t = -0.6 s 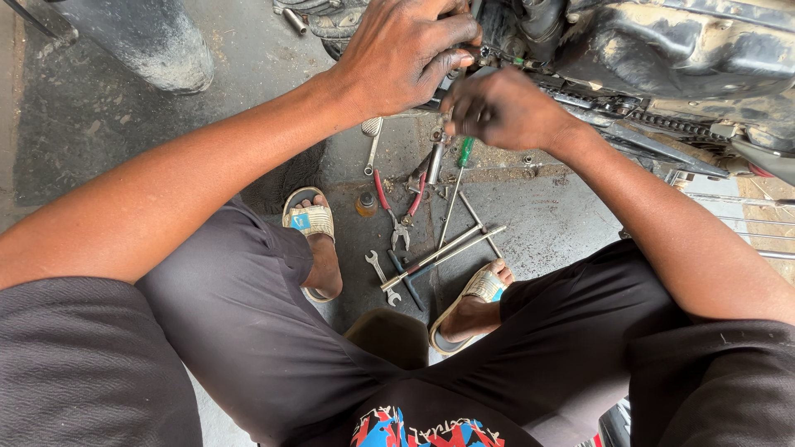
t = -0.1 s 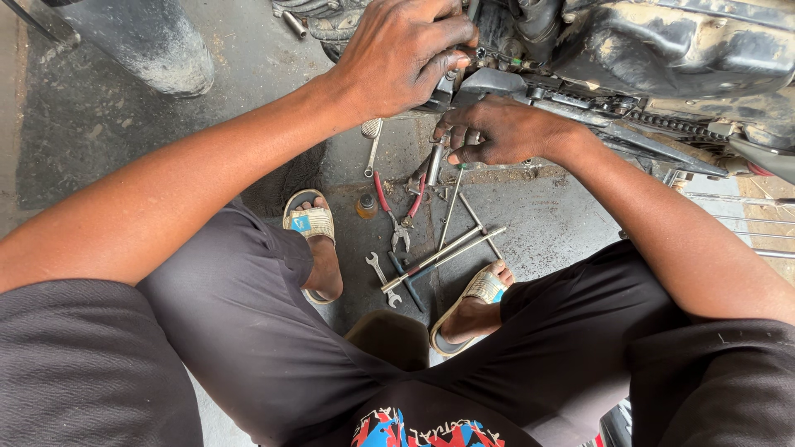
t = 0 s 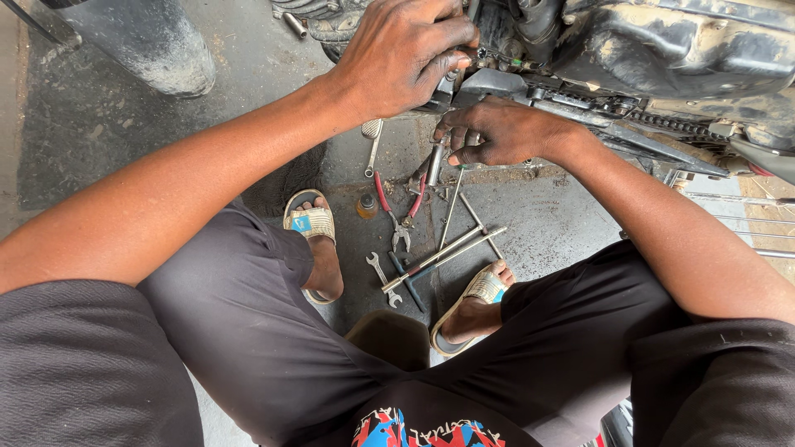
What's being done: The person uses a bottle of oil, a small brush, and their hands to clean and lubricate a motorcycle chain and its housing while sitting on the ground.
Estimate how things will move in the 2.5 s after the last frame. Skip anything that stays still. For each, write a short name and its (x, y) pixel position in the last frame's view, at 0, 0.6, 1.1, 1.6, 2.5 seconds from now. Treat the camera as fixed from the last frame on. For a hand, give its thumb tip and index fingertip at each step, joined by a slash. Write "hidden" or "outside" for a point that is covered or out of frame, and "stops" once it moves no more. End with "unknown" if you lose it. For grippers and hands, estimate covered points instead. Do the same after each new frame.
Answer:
right hand: (448, 165)/(448, 147) (450, 166)/(438, 140) (452, 167)/(436, 141) (453, 168)/(438, 142) (433, 219)/(407, 177)

